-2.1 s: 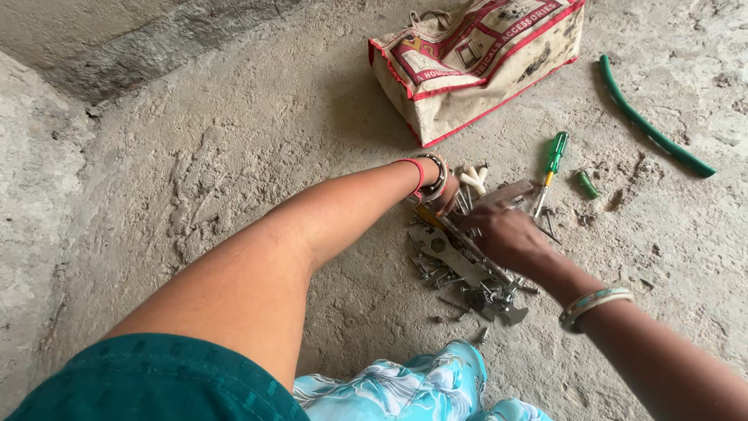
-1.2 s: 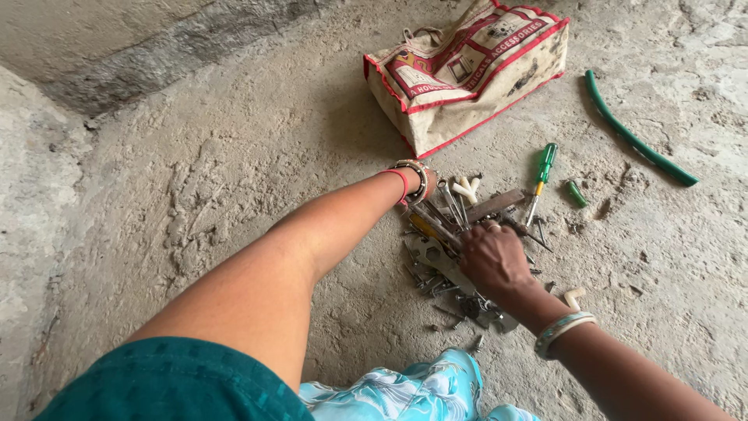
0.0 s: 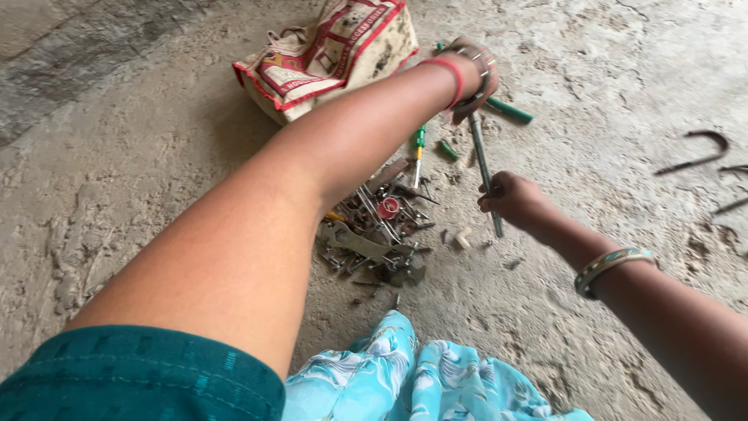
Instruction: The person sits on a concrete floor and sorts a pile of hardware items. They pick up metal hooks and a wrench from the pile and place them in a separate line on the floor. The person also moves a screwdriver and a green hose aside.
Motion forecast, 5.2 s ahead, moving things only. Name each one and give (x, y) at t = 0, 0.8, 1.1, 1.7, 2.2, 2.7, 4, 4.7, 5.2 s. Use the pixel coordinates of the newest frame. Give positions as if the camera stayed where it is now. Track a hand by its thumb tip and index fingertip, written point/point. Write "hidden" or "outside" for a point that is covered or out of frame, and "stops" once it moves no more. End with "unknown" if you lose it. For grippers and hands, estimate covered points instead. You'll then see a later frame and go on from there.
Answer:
L-shaped socket wrench: (480, 158) outside outside outside outside outside hidden hidden hidden
left hand: (450, 121)/(456, 102) (662, 136)/(668, 116) outside outside outside outside (527, 180)/(538, 160) (396, 178)/(400, 169) (369, 182)/(372, 180)
right hand: (482, 204)/(487, 197) (708, 252)/(693, 280) outside outside outside outside (560, 177)/(550, 171) (393, 170)/(386, 132) (407, 197)/(405, 196)

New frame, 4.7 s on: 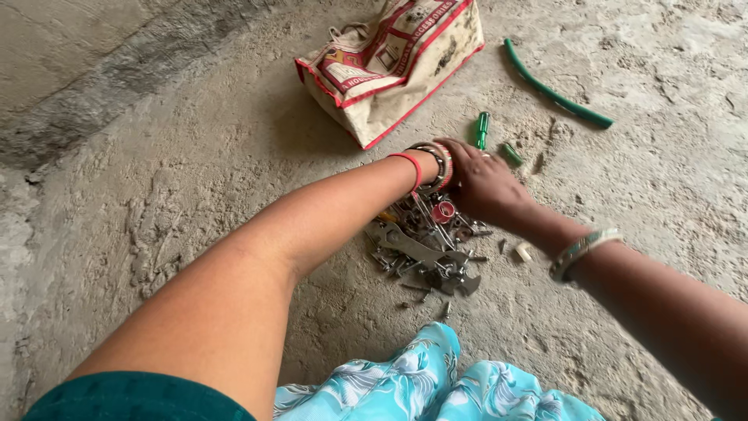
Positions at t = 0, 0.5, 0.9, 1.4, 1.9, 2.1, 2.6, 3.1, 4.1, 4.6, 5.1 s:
double-ended ring spanner: (427, 216) (427, 216) (427, 216) (429, 222) (450, 161) (486, 158) (688, 212) outside outside outside hidden
left hand: (450, 185)/(455, 175) (421, 188)/(424, 185) (420, 195)/(419, 194) (419, 206)/(418, 203) (453, 165)/(462, 160) (485, 161)/(498, 157) (698, 187)/(725, 164) outside outside outside (731, 208)/(743, 180)
right hand: (451, 180)/(445, 139) (462, 207)/(459, 205) (464, 210)/(460, 206) (467, 215)/(461, 211) (470, 210)/(470, 206) (507, 208)/(508, 202) (652, 234)/(651, 242) outside outside outside outside

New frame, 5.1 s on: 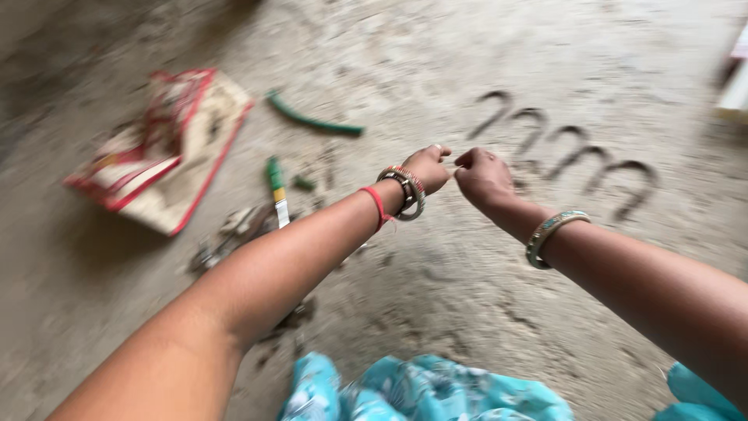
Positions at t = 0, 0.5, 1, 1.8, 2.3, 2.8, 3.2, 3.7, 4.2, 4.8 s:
flat multi-size wrench: (255, 306) (255, 306) (255, 306) (265, 304) (263, 280) (245, 228) (335, 181) (470, 179) (624, 213) (704, 245)
left hand: (444, 173)/(447, 151) (350, 196)/(347, 182) (300, 229)/(300, 218) (279, 256)/(282, 257) (267, 260)/(267, 266) (269, 224)/(252, 241) (346, 175)/(342, 189) (475, 191)/(469, 192) (609, 220)/(607, 221) (689, 245)/(702, 241)
right hand: (462, 169)/(463, 162) (356, 189)/(359, 184) (301, 235)/(304, 231) (282, 288)/(288, 279) (265, 270)/(271, 271) (269, 230)/(277, 220) (334, 184)/(337, 192) (471, 180)/(477, 184) (621, 214)/(624, 216) (707, 253)/(710, 241)

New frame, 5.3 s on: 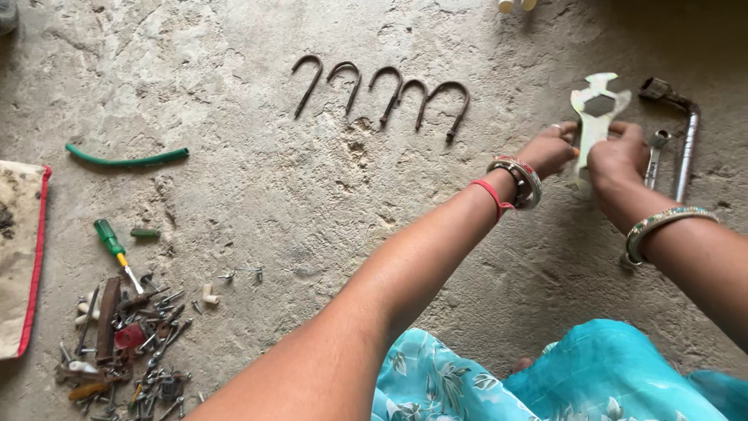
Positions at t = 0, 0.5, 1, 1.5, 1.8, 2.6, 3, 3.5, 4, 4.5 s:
flat multi-size wrench: (593, 134) (606, 164) (610, 168) (632, 170) (623, 165) hidden hidden hidden hidden hidden
dark metal spindle with black strip: (160, 282) (160, 282) (160, 282) (160, 282) (160, 282) (160, 282) (160, 282) (160, 282) (163, 281) (173, 262)
left hand: (573, 154)/(575, 127) (589, 176)/(593, 143) (586, 172)/(590, 139) (575, 166)/(582, 133) (518, 132)/(524, 106) (264, 171)/(260, 157) (197, 209)/(191, 194) (158, 266)/(156, 261) (177, 271)/(172, 271) (171, 257)/(169, 256)
right hand: (596, 146)/(611, 132) (595, 176)/(644, 158) (595, 173)/(596, 156) (606, 156)/(611, 159) (541, 112)/(539, 101) (287, 150)/(301, 157) (185, 225)/(198, 227) (147, 265)/(174, 269) (176, 272)/(191, 272) (187, 258)/(195, 263)

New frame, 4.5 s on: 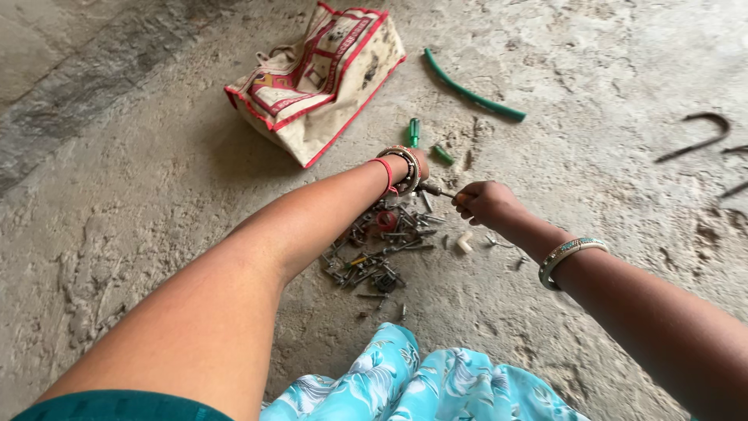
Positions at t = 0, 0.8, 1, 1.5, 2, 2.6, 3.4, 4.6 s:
dark metal spindle with black strip: (434, 189) (627, 198) (723, 224) outside outside outside stops
green-handled screwdriver: (414, 139) (414, 139) (414, 139) (414, 139) (414, 139) (414, 139) (414, 139) (419, 154)
left hand: (423, 183)/(417, 180) (612, 155)/(605, 152) (726, 199)/(725, 174) outside outside (699, 161)/(714, 155) (448, 152)/(452, 143) (430, 165)/(427, 163)
right hand: (459, 196)/(456, 203) (624, 220)/(617, 224) (705, 238)/(692, 238) outside outside (707, 180)/(705, 187) (464, 171)/(464, 177) (426, 170)/(431, 183)

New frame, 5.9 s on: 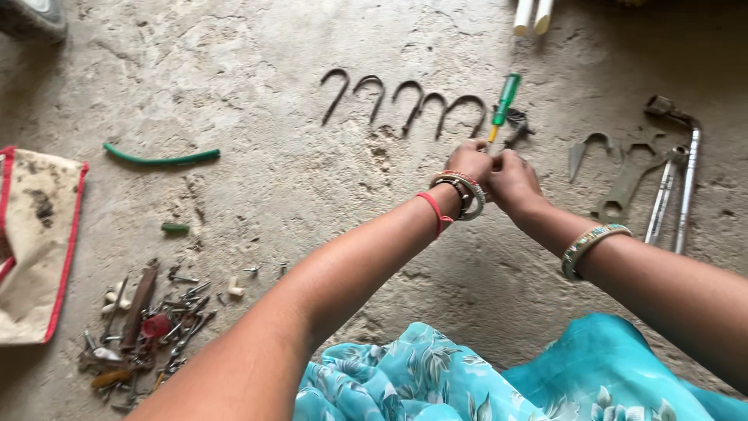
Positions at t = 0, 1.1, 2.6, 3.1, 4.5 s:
green-handled screwdriver: (497, 123) (548, 149) hidden hidden (543, 155)
long metal bolt: (115, 309) (115, 309) (115, 309) (112, 292) hidden
left hand: (486, 158)/(487, 142) (493, 146)/(488, 148) (128, 240)/(132, 243) (139, 288)/(142, 288) (374, 138)/(365, 124)
right hand: (481, 173)/(493, 165) (491, 156)/(491, 161) (155, 255)/(162, 256) (150, 268)/(158, 267) (367, 163)/(372, 166)

